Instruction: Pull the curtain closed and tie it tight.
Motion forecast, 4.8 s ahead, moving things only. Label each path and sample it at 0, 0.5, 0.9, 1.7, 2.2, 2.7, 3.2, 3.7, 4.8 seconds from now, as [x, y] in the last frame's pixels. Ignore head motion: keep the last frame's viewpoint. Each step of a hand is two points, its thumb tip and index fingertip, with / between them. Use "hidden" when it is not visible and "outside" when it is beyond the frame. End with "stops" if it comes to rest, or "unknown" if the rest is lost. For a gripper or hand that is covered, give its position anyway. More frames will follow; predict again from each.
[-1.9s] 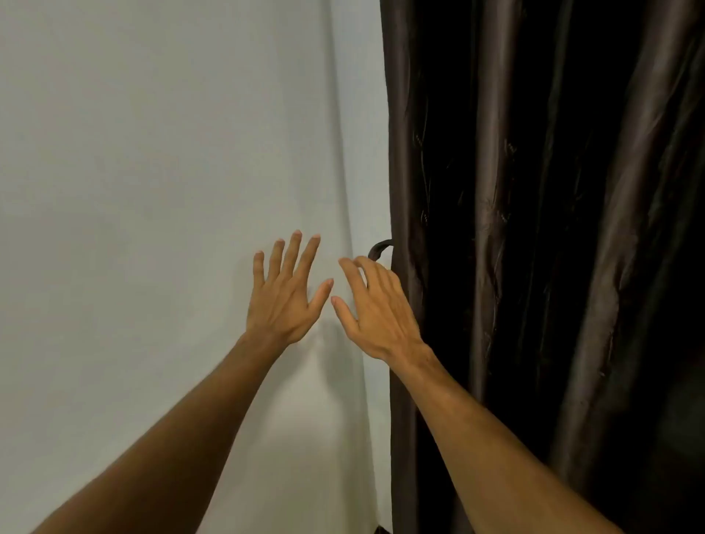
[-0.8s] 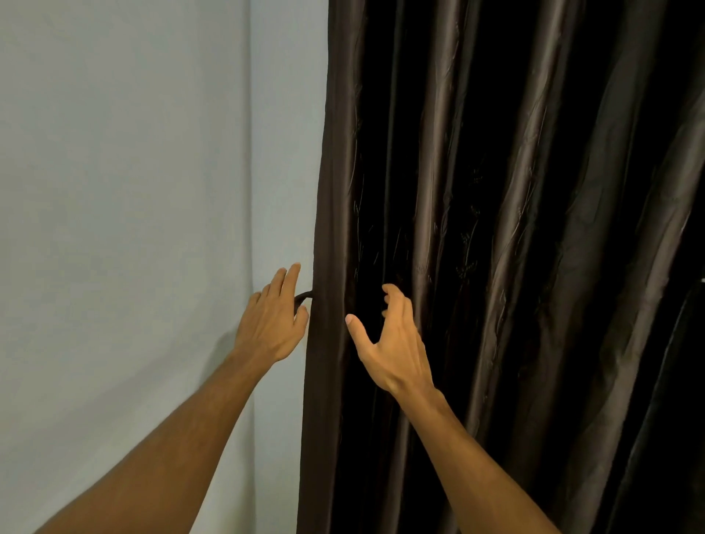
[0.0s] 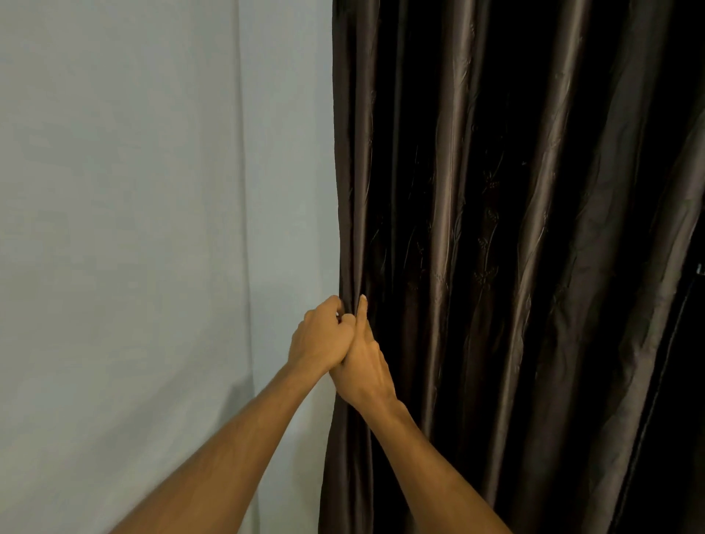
dark brown curtain panel: [485, 264] [497, 260] [506, 267] [531, 275] [546, 291] [529, 284] [532, 291] [565, 288] [556, 254]
brown fabric tie strap: [332, 348] [342, 393] [348, 383] hidden hidden hidden hidden hidden [460, 395]
left hand: [344, 313]/[346, 318] [374, 304]/[361, 300] [372, 306]/[372, 313] [410, 314]/[423, 318] [430, 314]/[422, 321] [424, 315]/[424, 318] [445, 323]/[452, 316] [473, 318]/[458, 320] [478, 319]/[466, 319]
right hand: [325, 347]/[363, 292] [348, 357]/[350, 340] [423, 323]/[432, 344] [406, 364]/[422, 308] [415, 380]/[419, 339] [522, 346]/[564, 336] [446, 382]/[455, 319] [445, 388]/[458, 339] [535, 351]/[536, 335]

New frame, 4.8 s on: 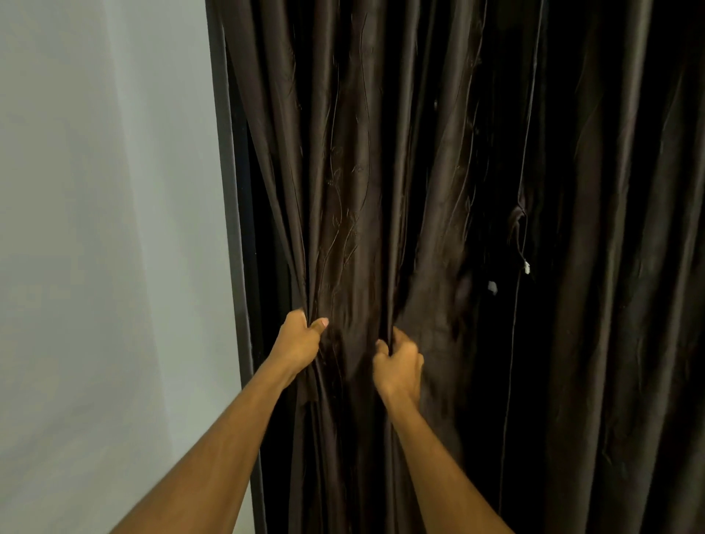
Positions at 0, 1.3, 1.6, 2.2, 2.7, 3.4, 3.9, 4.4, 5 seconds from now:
dark brown curtain panel: [374, 253] [347, 253] [338, 237] [321, 223] [327, 219] [325, 220] [330, 221] [332, 217] [339, 222]
brown fabric tie strap: [307, 388] [290, 390] hidden hidden hidden hidden [370, 339] [362, 322] [349, 330]
left hand: [324, 316]/[321, 317] [323, 318]/[318, 313] [310, 313]/[306, 316] [328, 328]/[328, 333] [330, 321]/[327, 327] [358, 320]/[338, 330] [363, 331]/[357, 327] [358, 343]/[340, 312] [350, 325]/[324, 316]
right hand: [379, 343]/[389, 328] [370, 349]/[417, 334] [360, 346]/[374, 326] [313, 367]/[329, 328] [294, 381]/[320, 345] [333, 375]/[324, 345] [369, 339]/[377, 319] [372, 317]/[380, 330] [340, 344]/[333, 352]

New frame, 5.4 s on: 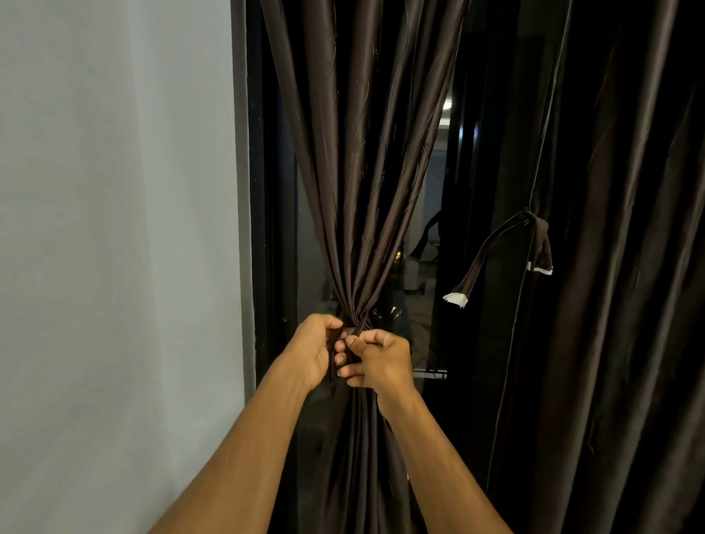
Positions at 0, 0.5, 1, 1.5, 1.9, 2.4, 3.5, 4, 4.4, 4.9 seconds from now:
brown fabric tie strap: [350, 334] [350, 353] [355, 356] [359, 347] [346, 343] [354, 336] [355, 335] [362, 328] [362, 332] [357, 333]
left hand: [342, 329]/[349, 331] [351, 328]/[355, 331] [356, 337]/[351, 336] [361, 335]/[354, 335] [344, 330]/[341, 340] [354, 335]/[350, 336] [355, 351]/[360, 340] [338, 344]/[341, 338] [332, 348]/[335, 344] [325, 354]/[326, 351]
right hand: [350, 339]/[345, 344] [358, 346]/[350, 345] [361, 347]/[349, 349] [346, 353]/[362, 347] [340, 352]/[343, 326] [360, 358]/[364, 345] [366, 331]/[365, 328] [379, 323]/[378, 328] [388, 322]/[389, 325] [385, 322]/[385, 324]

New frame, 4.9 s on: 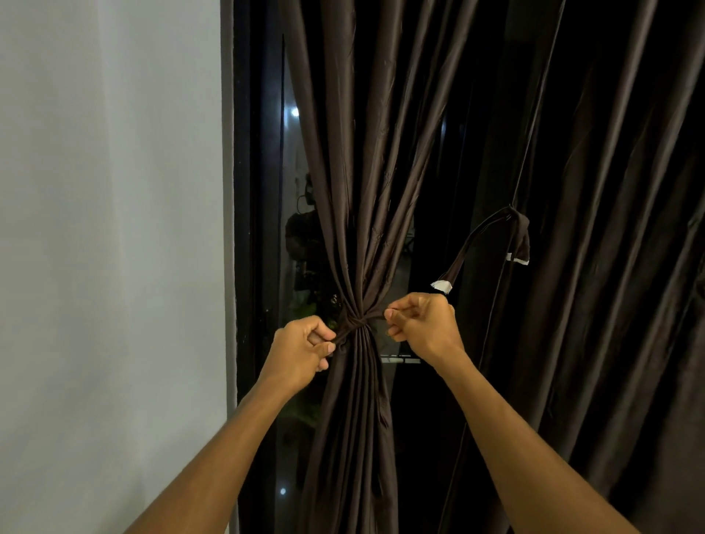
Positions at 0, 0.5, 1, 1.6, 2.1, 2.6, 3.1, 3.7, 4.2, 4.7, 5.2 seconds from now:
dark brown curtain panel: [363, 220] [362, 183] stops
dark brown curtain panel: [595, 264] [595, 264] [595, 264] [595, 264] [691, 233] outside outside outside outside outside outside
brown fabric tie strap: [357, 323] [354, 307] stops
brown tie strap with white ends: [504, 216] [504, 216] [504, 216] [508, 221] [507, 225] [533, 253] [539, 272] [548, 279] [557, 276] stops
left hand: [330, 345]/[331, 342] [396, 369]/[390, 378] [500, 366]/[498, 372] [544, 234]/[508, 218] [523, 235]/[532, 203] [598, 222]/[575, 214] [582, 214]/[584, 229] [589, 220]/[601, 234] [592, 224]/[602, 229] [595, 221]/[606, 233] [596, 222]/[616, 234]
right hand: [390, 312]/[390, 314] [413, 368]/[409, 369] [524, 377]/[524, 381] [576, 273]/[610, 246] [540, 281]/[556, 227] [549, 287]/[565, 228] [610, 275]/[604, 243] [620, 274]/[617, 230] [579, 278]/[589, 231] [575, 278]/[565, 257] [686, 249]/outside

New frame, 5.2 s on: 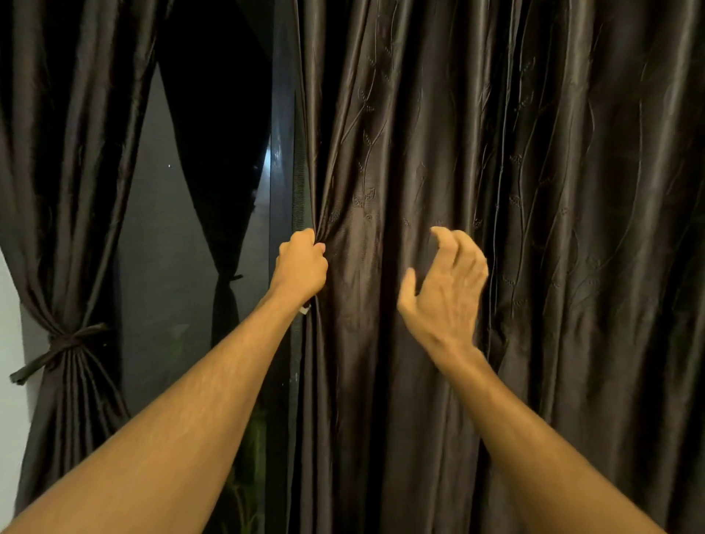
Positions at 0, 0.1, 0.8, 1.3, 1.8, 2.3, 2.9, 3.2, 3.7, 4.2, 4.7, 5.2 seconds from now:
dark brown curtain panel: [402, 226] [405, 226] [414, 212] [424, 211] [432, 205] [414, 195] [397, 173] [405, 171] [394, 164] [405, 168] [403, 168] [404, 162]
brown tie strap with white ends: [305, 307] [307, 308] [344, 305] [352, 305] [360, 306] [357, 306] [358, 303] [358, 301] [359, 299] [435, 268] [433, 261] [418, 248]
left hand: [315, 242]/[314, 255] [318, 242]/[317, 256] [352, 244]/[353, 252] [382, 243]/[375, 252] [372, 241]/[373, 252] [371, 242]/[370, 253] [394, 239]/[387, 252] [394, 238]/[393, 246] [412, 235]/[380, 260] [439, 253]/[431, 247] [431, 252]/[428, 242] [410, 252]/[384, 240]
right hand: [411, 271]/[441, 232] [429, 273]/[471, 237] [349, 306]/[360, 253] [356, 297]/[367, 270] [407, 291]/[412, 281] [449, 295]/[452, 277] [380, 308]/[374, 291] [350, 317]/[378, 276] [383, 305]/[396, 253] [411, 295]/[392, 283] [421, 271]/[417, 253] [432, 256]/[421, 274]

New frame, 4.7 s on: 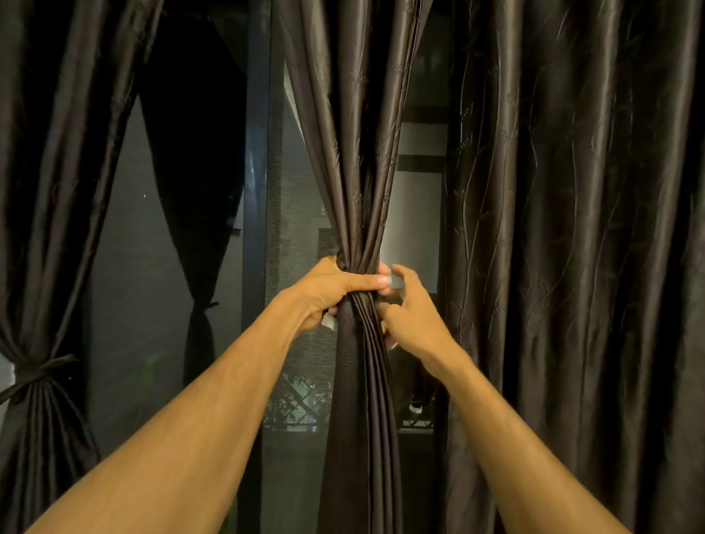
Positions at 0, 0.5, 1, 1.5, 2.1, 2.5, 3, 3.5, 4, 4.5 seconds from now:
brown tie strap with white ends: [390, 291] [377, 278] [345, 311] [343, 313] [345, 303] [345, 297] [341, 295] [346, 290] [351, 286] [355, 287]
left hand: [386, 283]/[385, 273] [371, 281]/[347, 270] [343, 282]/[339, 285] [351, 282]/[349, 293] [351, 280]/[344, 290] [351, 282]/[343, 288] [340, 290]/[342, 294] [341, 291]/[342, 281] [348, 293]/[342, 287] [349, 301]/[347, 287]
right hand: [379, 300]/[376, 283] [387, 287]/[378, 304] [351, 297]/[338, 312] [348, 306]/[341, 309] [348, 296]/[344, 302] [337, 317]/[352, 275] [357, 286]/[357, 289] [348, 286]/[354, 296] [358, 279]/[353, 281] [369, 280]/[358, 276]

